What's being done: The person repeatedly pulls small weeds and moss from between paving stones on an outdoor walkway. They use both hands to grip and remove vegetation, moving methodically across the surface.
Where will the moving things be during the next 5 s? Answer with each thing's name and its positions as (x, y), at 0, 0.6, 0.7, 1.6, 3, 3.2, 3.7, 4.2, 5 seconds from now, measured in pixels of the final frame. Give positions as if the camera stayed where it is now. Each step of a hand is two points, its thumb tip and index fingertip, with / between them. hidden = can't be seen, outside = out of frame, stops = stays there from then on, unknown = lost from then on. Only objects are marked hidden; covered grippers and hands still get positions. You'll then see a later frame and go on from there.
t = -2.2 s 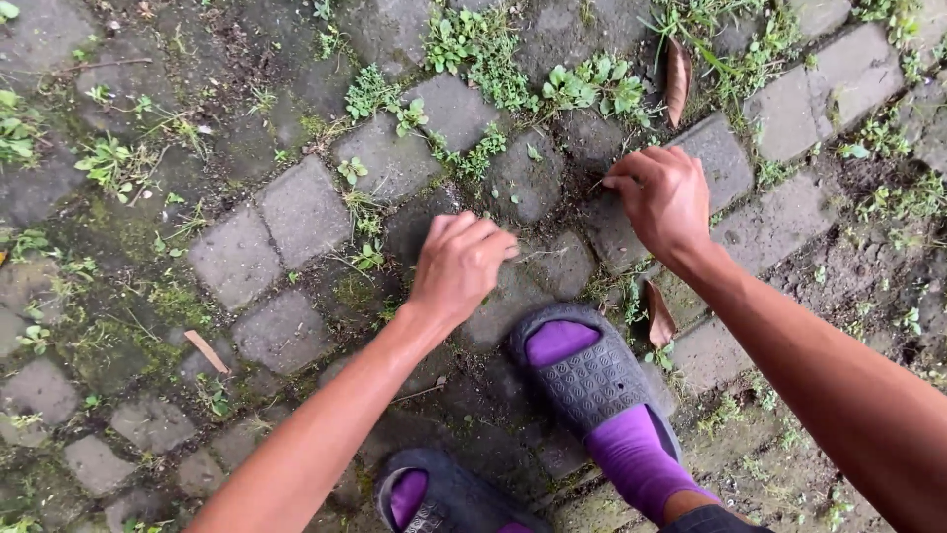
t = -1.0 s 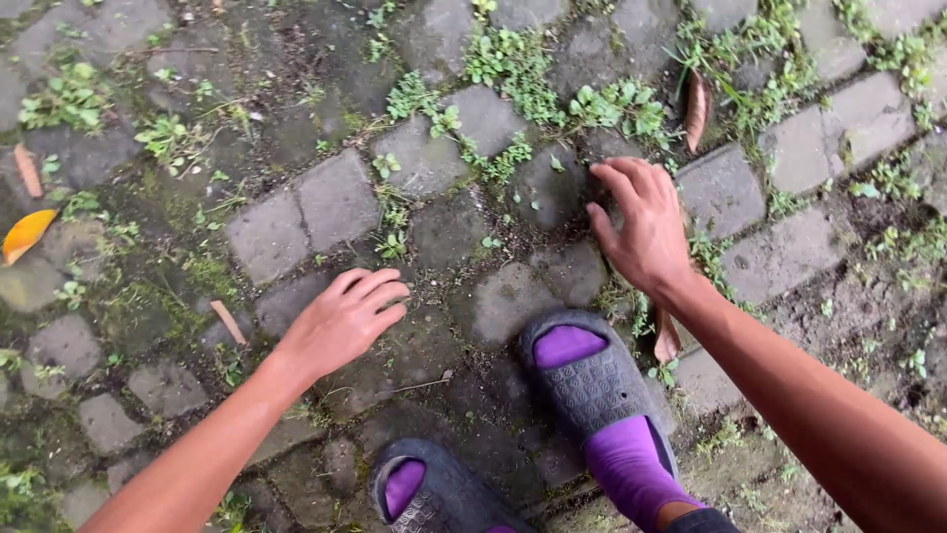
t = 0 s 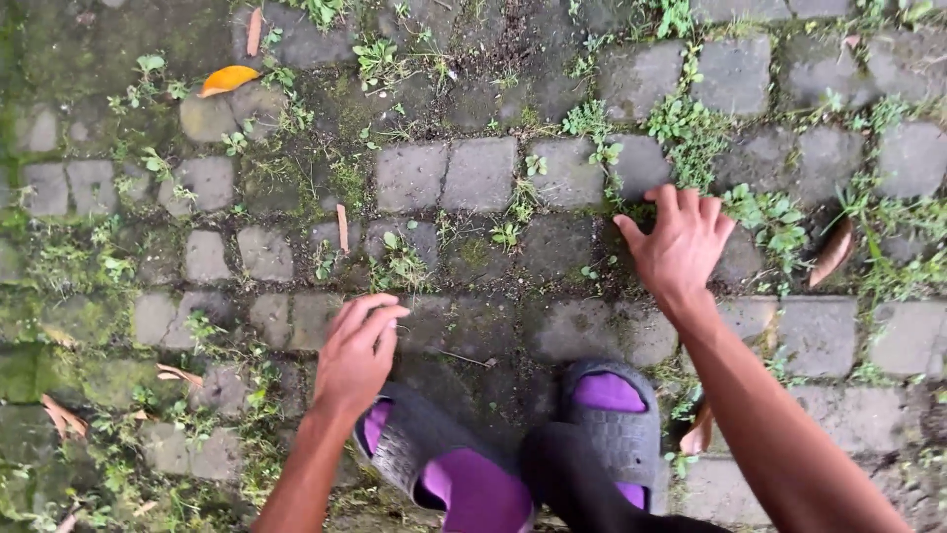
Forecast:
left hand: (389, 324)/(405, 317) (506, 246)/(524, 246) (520, 237)/(538, 236) (609, 226)/(610, 230) (643, 217)/(644, 208) (645, 205)/(636, 208) (618, 229)/(623, 219) (635, 214)/(639, 212) (612, 239)/(604, 236)
right hand: (621, 224)/(654, 202) (622, 221)/(637, 222) (584, 257)/(595, 259) (641, 215)/(660, 208) (674, 243)/(690, 228) (679, 231)/(692, 229) (595, 319)/(585, 303) (666, 277)/(659, 257) (592, 320)/(583, 298)

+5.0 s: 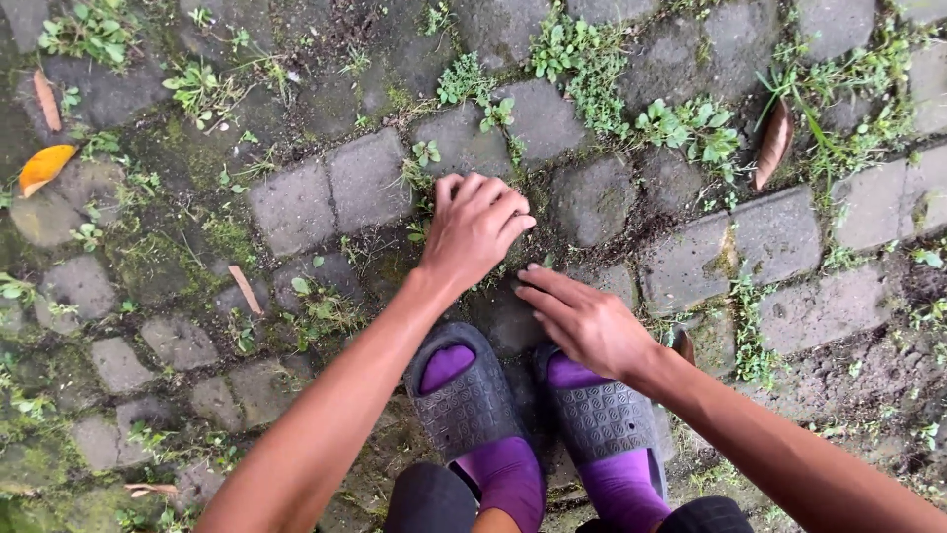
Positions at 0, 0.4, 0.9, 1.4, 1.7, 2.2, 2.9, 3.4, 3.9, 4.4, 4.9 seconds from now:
left hand: (531, 217)/(523, 214) (542, 205)/(533, 206) (492, 212)/(485, 200) (516, 142)/(504, 146) (509, 216)/(505, 212) (448, 193)/(451, 188) (480, 84)/(461, 62) (460, 125)/(463, 126) (436, 119)/(434, 99) (464, 79)/(450, 81) (426, 184)/(434, 183)
right hand: (535, 316)/(520, 293) (599, 258)/(584, 246) (521, 341)/(500, 322) (555, 178)/(543, 152) (507, 143)/(500, 94) (490, 117)/(493, 108) (533, 149)/(519, 116) (524, 141)/(515, 109) (478, 85)/(482, 76) (480, 79)/(480, 71) (471, 128)/(480, 130)

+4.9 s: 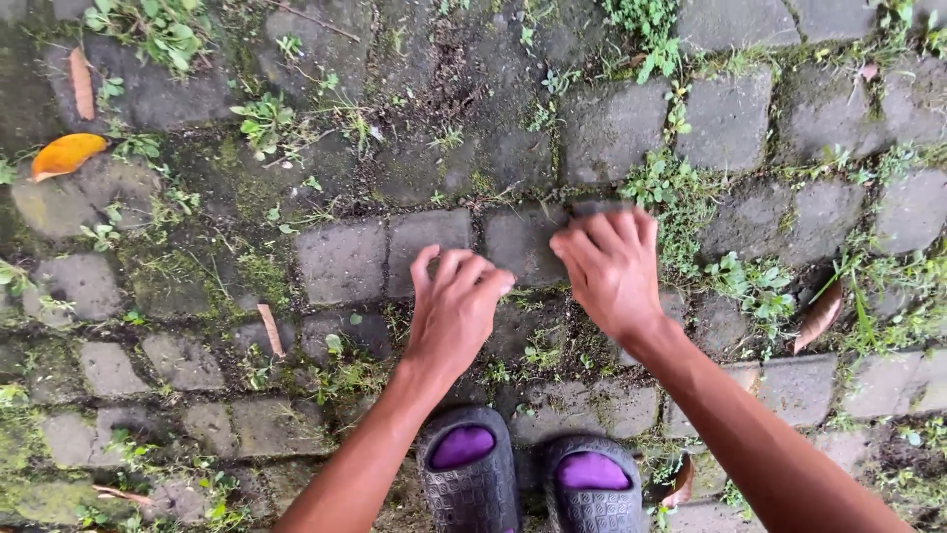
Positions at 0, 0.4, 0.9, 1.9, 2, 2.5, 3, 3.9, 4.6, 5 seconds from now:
bunch of small weeds and moss: (543, 354) (543, 354) (543, 354) (543, 354) (543, 354) (464, 320) (481, 399) (265, 399) (243, 400) (232, 400)
left hand: (496, 289)/(505, 291) (548, 217)/(546, 195) (503, 298)/(489, 301) (558, 187)/(547, 188) (521, 181)/(512, 181) (456, 317)/(465, 286) (416, 389)/(435, 357) (341, 434)/(355, 422) (257, 399)/(264, 383) (392, 328)/(373, 313)
right hand: (554, 244)/(561, 246) (577, 216)/(576, 190) (567, 212)/(556, 196) (601, 285)/(593, 246) (600, 286)/(594, 249) (481, 400)/(461, 357) (513, 399)/(519, 346) (500, 461)/(496, 422) (388, 504)/(383, 463) (397, 511)/(394, 456)

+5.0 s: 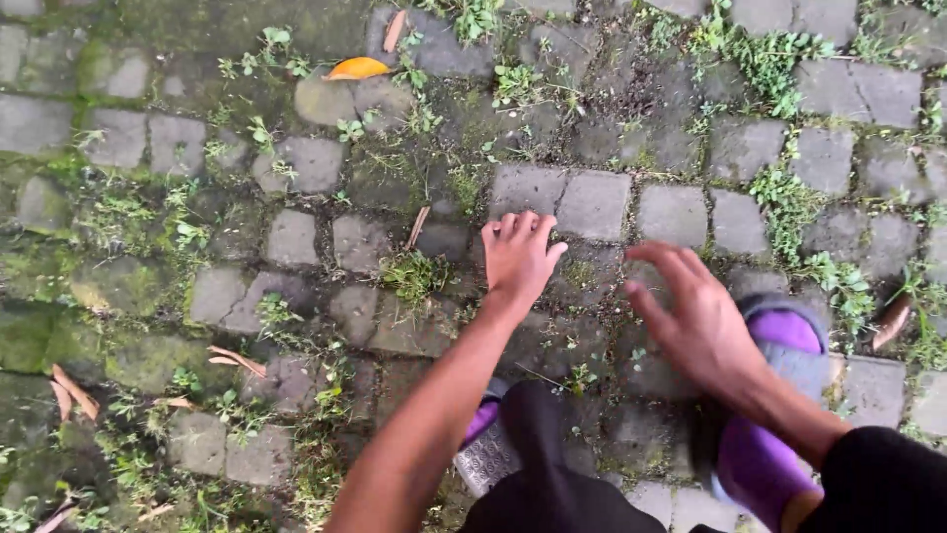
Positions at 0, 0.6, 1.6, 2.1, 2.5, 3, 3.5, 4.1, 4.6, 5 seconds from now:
broad-leaved rosette weed: (518, 84) (518, 84) (518, 84) (518, 84) (518, 84) (518, 84) (518, 84) (498, 80) (440, 81) (440, 81)
left hand: (555, 241)/(544, 226) (505, 221)/(494, 226) (635, 126)/(622, 105) (561, 125)/(556, 124) (581, 169)/(583, 151) (614, 163)/(606, 156) (569, 101)/(558, 94) (549, 107)/(548, 110) (554, 159)/(559, 147) (469, 139)/(485, 133)
right hand: (627, 291)/(626, 255) (638, 226)/(624, 216) (774, 202)/(734, 183) (631, 157)/(628, 123) (615, 204)/(600, 188) (637, 184)/(655, 163) (610, 173)/(613, 178) (611, 147)/(616, 114) (577, 181)/(572, 144) (597, 190)/(591, 154)

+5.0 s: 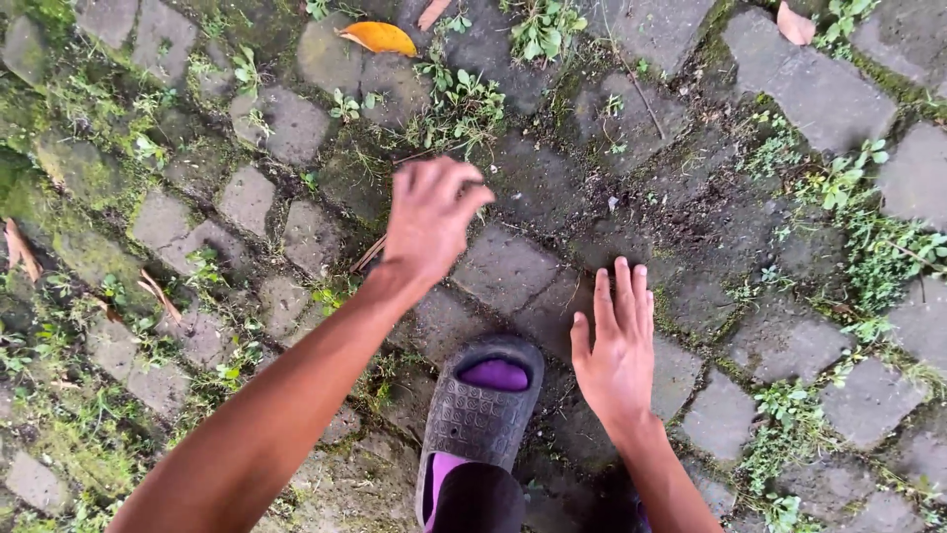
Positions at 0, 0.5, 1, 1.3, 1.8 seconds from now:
left hand: (464, 197)/(484, 199) (532, 234)/(518, 216) (540, 158)/(522, 159) (590, 187)/(632, 118) (684, 227)/(723, 179)
right hand: (583, 318)/(599, 276) (591, 316)/(601, 273) (601, 315)/(603, 277) (601, 317)/(607, 277) (659, 369)/(661, 323)

